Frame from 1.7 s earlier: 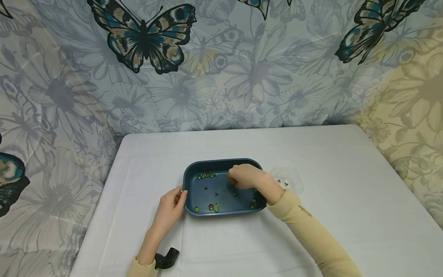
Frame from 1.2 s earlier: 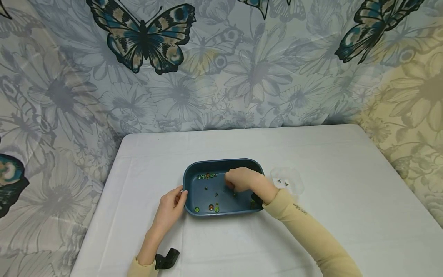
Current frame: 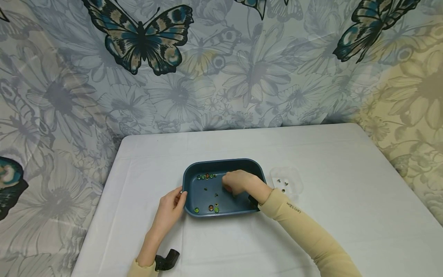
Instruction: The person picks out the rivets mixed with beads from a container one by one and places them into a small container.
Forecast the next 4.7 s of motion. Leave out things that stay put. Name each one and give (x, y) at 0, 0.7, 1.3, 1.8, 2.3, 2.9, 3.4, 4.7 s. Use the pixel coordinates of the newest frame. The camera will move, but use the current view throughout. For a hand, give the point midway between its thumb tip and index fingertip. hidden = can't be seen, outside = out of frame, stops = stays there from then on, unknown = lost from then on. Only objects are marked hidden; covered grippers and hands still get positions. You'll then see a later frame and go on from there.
right hand: (239, 193) (239, 193) (238, 193) (237, 188) (239, 184) (244, 179) (251, 176) (275, 172)

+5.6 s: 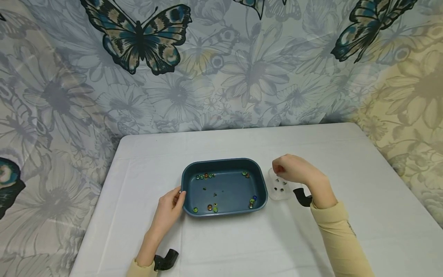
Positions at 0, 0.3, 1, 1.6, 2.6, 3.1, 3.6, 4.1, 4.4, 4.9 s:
right hand: (287, 174) (288, 175) (287, 176) (286, 176) (278, 173) (269, 174) (263, 174) (254, 176) (251, 175) (244, 176)

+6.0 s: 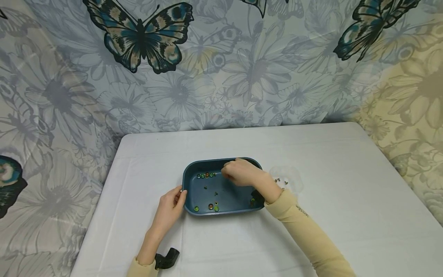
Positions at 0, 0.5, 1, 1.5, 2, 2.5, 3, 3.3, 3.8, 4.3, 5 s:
right hand: (233, 179) (231, 181) (227, 184) (225, 187) (223, 189) (222, 191) (221, 194) (221, 194) (220, 193) (222, 191) (224, 188)

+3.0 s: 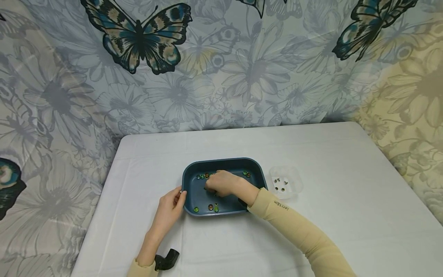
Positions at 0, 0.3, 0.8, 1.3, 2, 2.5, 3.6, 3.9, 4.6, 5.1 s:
right hand: (221, 194) (220, 194) (220, 194) (221, 191) (224, 188) (226, 182) (240, 177) (245, 175) (261, 175) (269, 175)

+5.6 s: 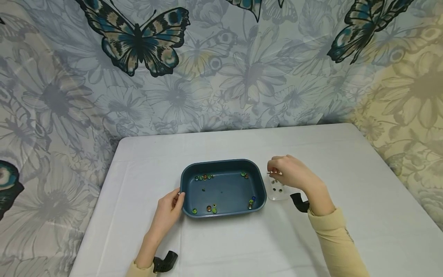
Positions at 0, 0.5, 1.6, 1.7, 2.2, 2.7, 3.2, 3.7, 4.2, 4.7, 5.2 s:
small metal rivet: (269, 172) (276, 175) (275, 184) stops
right hand: (277, 177) (284, 178) (287, 179) (287, 179) (286, 178) (281, 176) (276, 175) (267, 176) (257, 177) (247, 178) (240, 179)

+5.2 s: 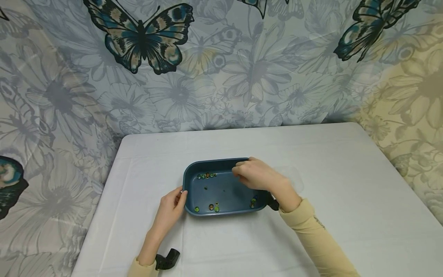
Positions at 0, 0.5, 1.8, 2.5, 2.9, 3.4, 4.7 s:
right hand: (243, 179) (236, 183) (227, 187) (223, 192) (222, 195) (221, 200) (222, 202)

